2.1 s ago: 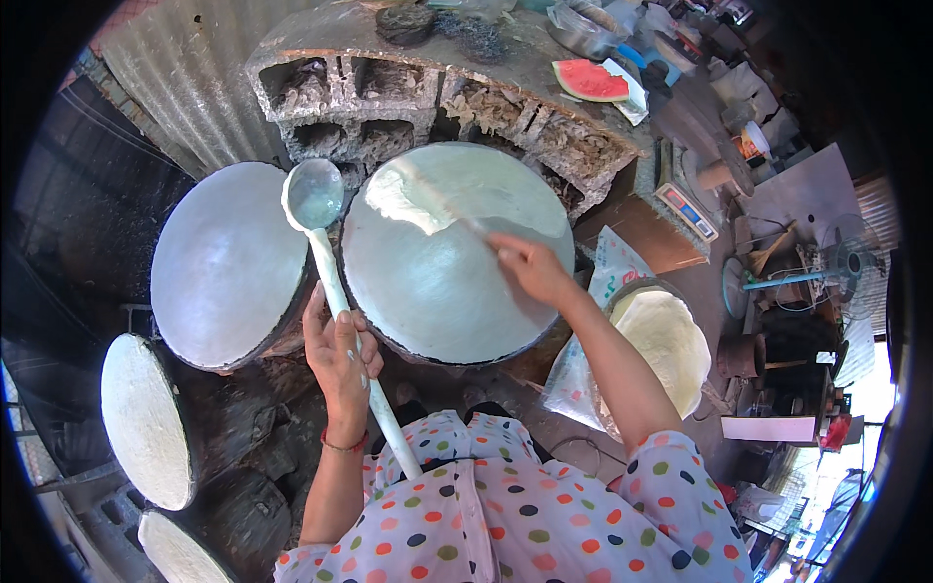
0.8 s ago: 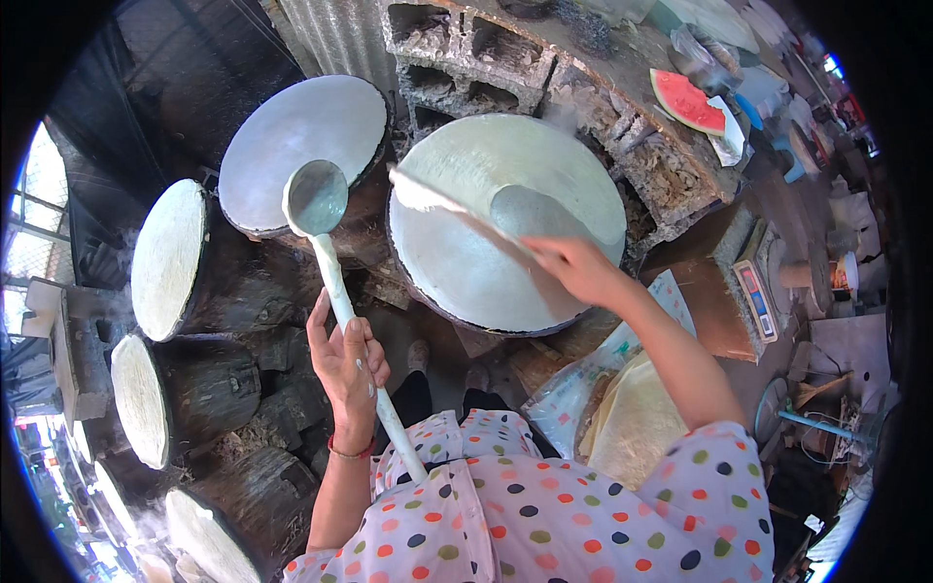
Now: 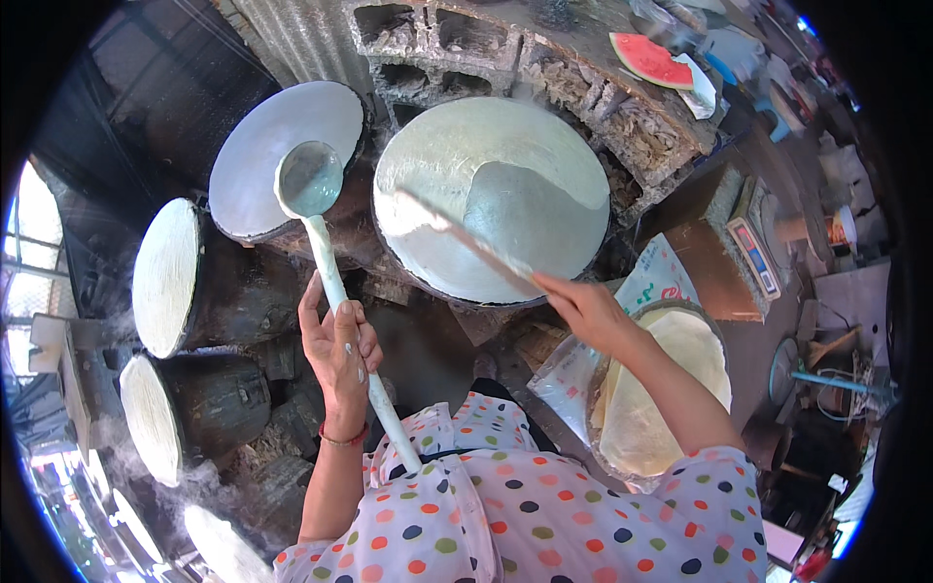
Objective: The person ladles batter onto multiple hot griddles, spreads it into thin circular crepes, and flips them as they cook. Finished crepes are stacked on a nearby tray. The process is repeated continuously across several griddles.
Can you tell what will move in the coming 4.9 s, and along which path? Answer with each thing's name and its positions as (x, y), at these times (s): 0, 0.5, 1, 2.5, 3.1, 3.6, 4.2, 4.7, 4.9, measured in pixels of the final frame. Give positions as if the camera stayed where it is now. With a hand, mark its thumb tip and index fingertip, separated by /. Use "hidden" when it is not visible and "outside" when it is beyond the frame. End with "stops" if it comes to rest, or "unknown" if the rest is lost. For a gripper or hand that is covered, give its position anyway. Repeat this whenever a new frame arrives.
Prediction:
metal ladle with long white handle: (332, 286) (227, 309) (215, 315) (269, 298) (296, 290) (290, 294) (313, 284) (274, 292) (277, 291)
long flat wooden spreader stick: (496, 258) (364, 242) (435, 327) (567, 312) (547, 289) (607, 204) (588, 290) (559, 252) (528, 289)
left hand: (345, 300)/(320, 275) (233, 327)/(227, 299) (214, 338)/(217, 305) (268, 322)/(265, 285) (300, 309)/(294, 273) (294, 314)/(282, 279) (314, 302)/(307, 267) (276, 314)/(271, 278) (277, 310)/(273, 276)
right hand: (558, 295)/(546, 273) (364, 259)/(375, 241) (422, 351)/(421, 337) (561, 350)/(559, 348) (565, 338)/(566, 339) (616, 239)/(612, 251) (573, 304)/(584, 284) (556, 280)/(558, 254) (522, 322)/(534, 294)

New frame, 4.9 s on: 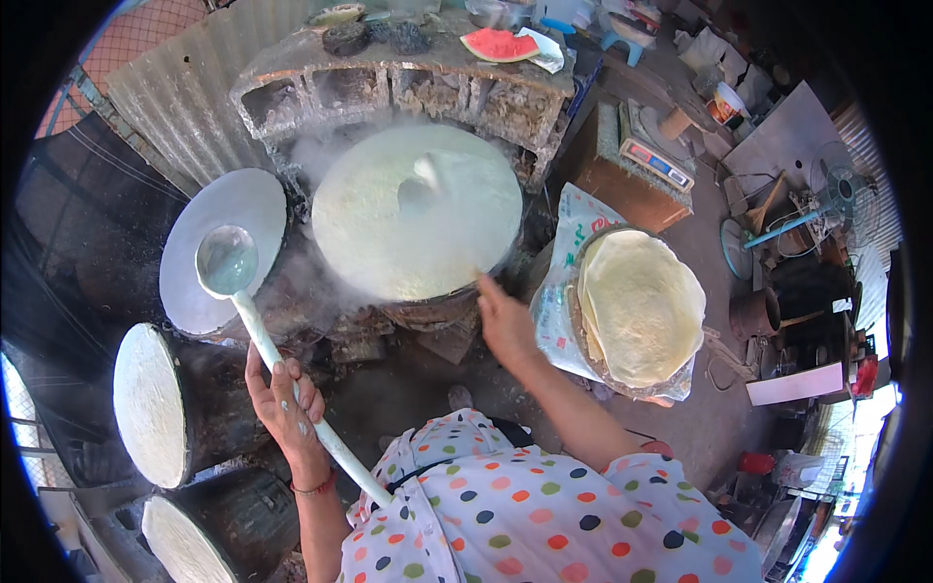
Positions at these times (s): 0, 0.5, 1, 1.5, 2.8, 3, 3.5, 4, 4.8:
metal ladle with long white handle: (268, 350) (273, 354) (321, 265) (407, 298) (198, 496) (214, 554) outside outside outside
long flat wooden spreader stick: (477, 270) (462, 266) (469, 249) (420, 295) (278, 306) (203, 412) (218, 460) outside (103, 502)
large thin round crepe: (185, 542) (185, 542) (185, 542) (185, 542) (185, 542) (185, 542) (195, 559) (196, 560) (146, 520)
left hand: (275, 363)/(258, 340) (278, 365)/(262, 343) (329, 261)/(306, 238) (403, 283)/(390, 275) (182, 490)/(181, 474) (200, 552)/(192, 539) outside outside outside
right hand: (485, 300)/(484, 272) (482, 292)/(477, 273) (494, 265)/(481, 253) (439, 320)/(433, 297) (288, 371)/(287, 375) (221, 457)/(233, 463) (202, 488)/(207, 494) (236, 555)/(223, 566) (133, 509)/(137, 500)

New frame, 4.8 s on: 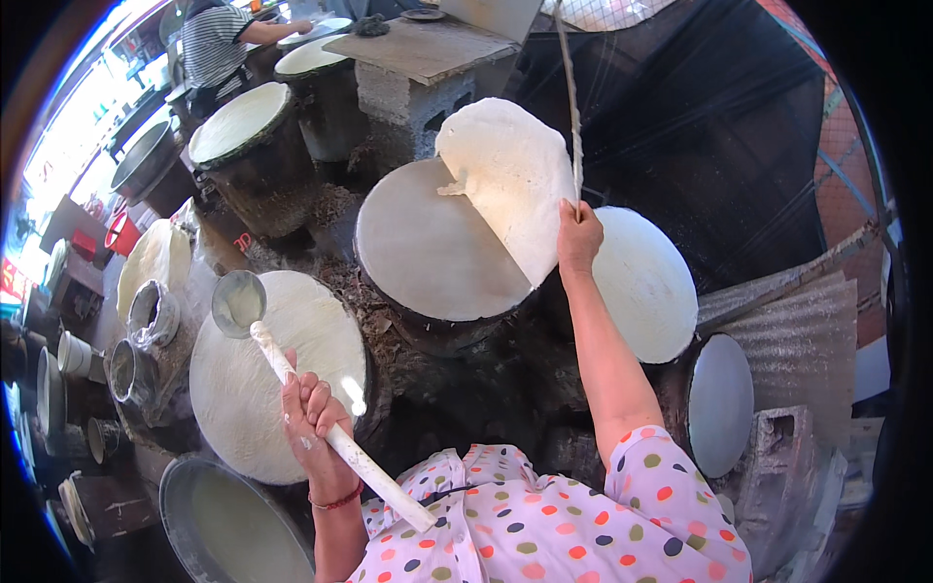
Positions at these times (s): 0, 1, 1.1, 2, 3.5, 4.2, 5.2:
metal ladle with long white handle: (293, 382) (436, 252) (436, 253) (426, 262) (373, 297) (348, 335) outside
long flat wooden spreader stick: (577, 153) (501, 243) (493, 245) (492, 239) (484, 245) (480, 267) (268, 525)
large thin round crepe: (510, 182) (458, 232) stops
left hand: (285, 380)/(292, 350) (441, 232)/(435, 224) (441, 234)/(430, 223) (426, 249)/(423, 240) (364, 284)/(379, 266) (332, 324)/(342, 301) outside
right hand: (560, 201)/(563, 210) (529, 296)/(531, 275) (526, 293)/(525, 272) (516, 279)/(507, 262) (507, 280)/(502, 267) (519, 302)/(512, 283) (282, 511)/(280, 512)

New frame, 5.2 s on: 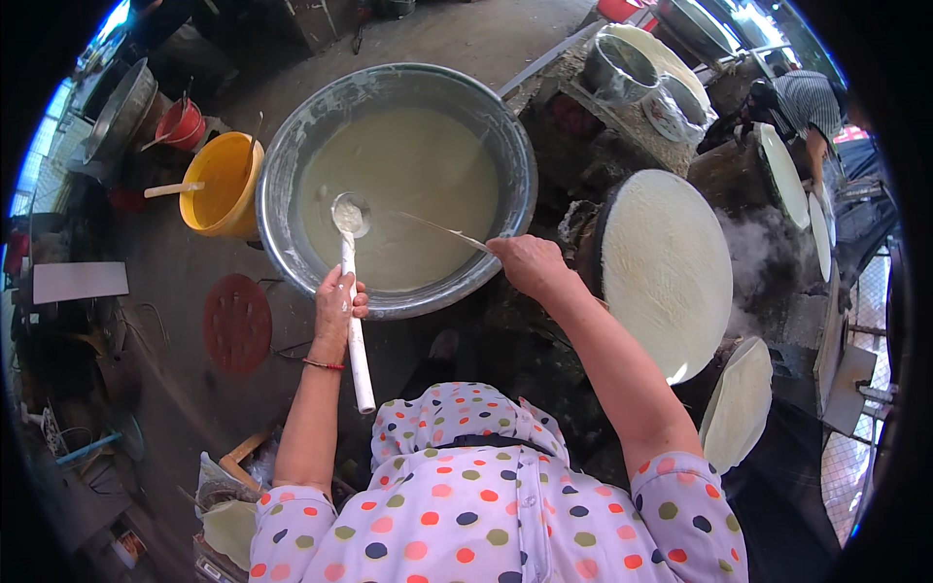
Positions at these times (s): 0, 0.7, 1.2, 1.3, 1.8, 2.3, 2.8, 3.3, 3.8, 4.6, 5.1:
metal ladle with long white handle: (351, 296) (397, 300) (296, 130) (267, 79) (389, 165) (737, 402) outside outside outside outside outside
long flat wooden spreader stick: (469, 240) (469, 292) (455, 134) (454, 70) (543, 161) (663, 469) outside outside outside outside outside
left hand: (353, 271)/(356, 266) (397, 277)/(400, 280) (292, 133)/(299, 103) (258, 81)/(264, 46) (378, 137)/(393, 134) (744, 382)/(741, 398) outside outside outside outside outside
right hand: (503, 267)/(492, 258) (483, 302)/(474, 304) (495, 182)/(481, 152) (505, 148)/(488, 101) (562, 215)/(565, 185) (621, 490)/(649, 492) outside outside outside outside outside

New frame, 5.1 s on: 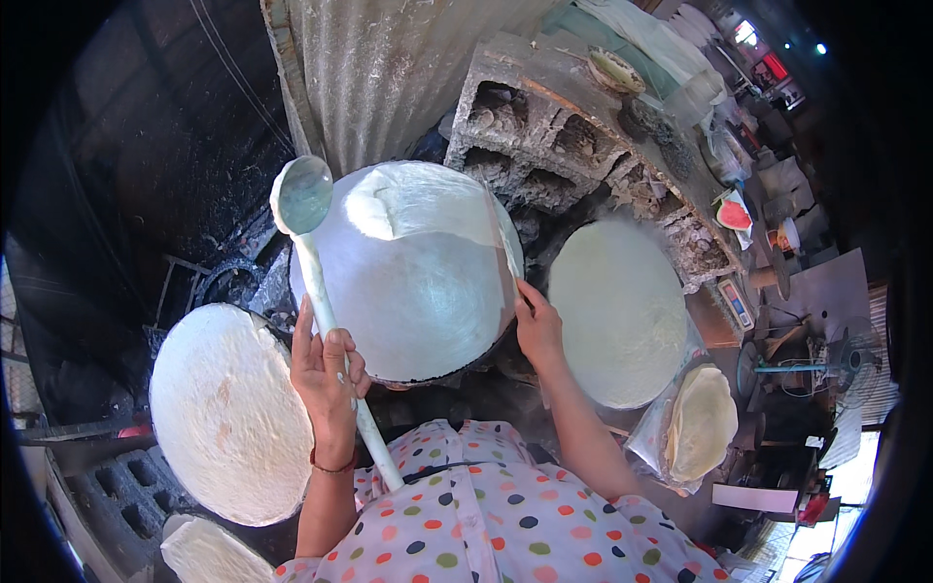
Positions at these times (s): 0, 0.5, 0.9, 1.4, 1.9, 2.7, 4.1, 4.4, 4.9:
metal ladle with long white handle: (322, 309) (289, 331) (265, 352) (278, 396) (324, 463) (352, 469) (286, 575) (291, 576) (300, 582)
long flat wooden spreader stick: (516, 284) (487, 240) (474, 224) (422, 223) (401, 277) (404, 296) (349, 399) (418, 416) (423, 420)
left hand: (336, 330)/(311, 300) (312, 336)/(308, 316) (298, 373)/(304, 354) (306, 414)/(309, 377) (357, 468)/(340, 430) (389, 471)/(361, 436) outside/(304, 547) outside/(308, 553) outside/(317, 555)
right hand: (507, 299)/(507, 279) (490, 270)/(487, 253) (483, 258)/(473, 239) (451, 253)/(441, 242) (450, 275)/(433, 265) (455, 290)/(435, 283) (356, 413)/(349, 392) (425, 433)/(416, 412) (433, 441)/(424, 435)

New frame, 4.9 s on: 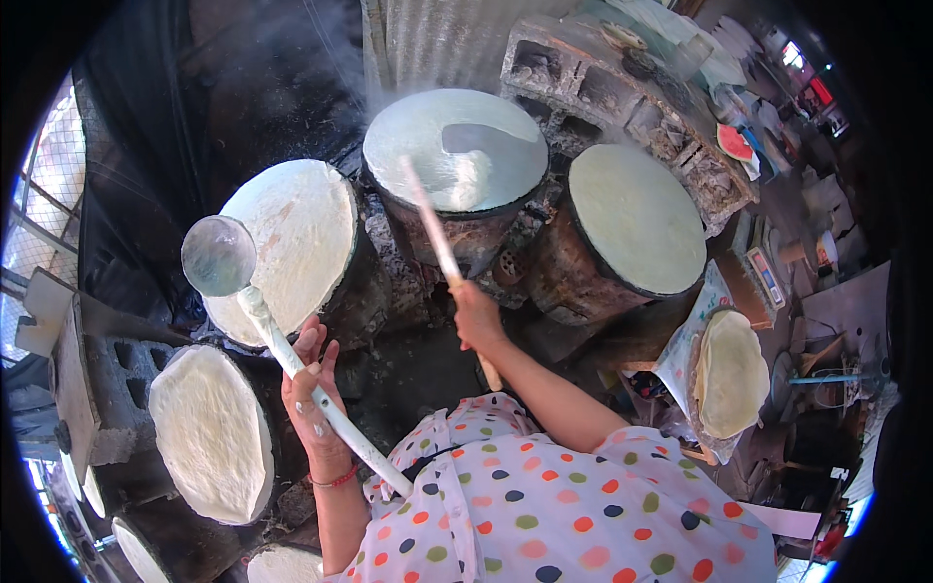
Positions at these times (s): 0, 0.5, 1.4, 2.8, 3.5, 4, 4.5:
metal ladle with long white handle: (280, 347) (321, 324) (355, 288) (338, 281) (339, 266) (439, 211) (448, 205)
long flat wooden spreader stick: (452, 273) (497, 256) (533, 198) (479, 181) (521, 169) (530, 221) (506, 177)
left hand: (311, 368)/(312, 329) (349, 346)/(348, 307) (383, 310)/(382, 281) (367, 304)/(366, 277) (370, 266)/(361, 255) (447, 192)/(419, 181) (432, 175)/(431, 174)
right hand: (458, 294)/(450, 292) (507, 274)/(506, 277) (545, 219)/(545, 225) (493, 203)/(494, 194) (521, 181)/(516, 171) (528, 235)/(522, 221) (531, 200)/(523, 180)

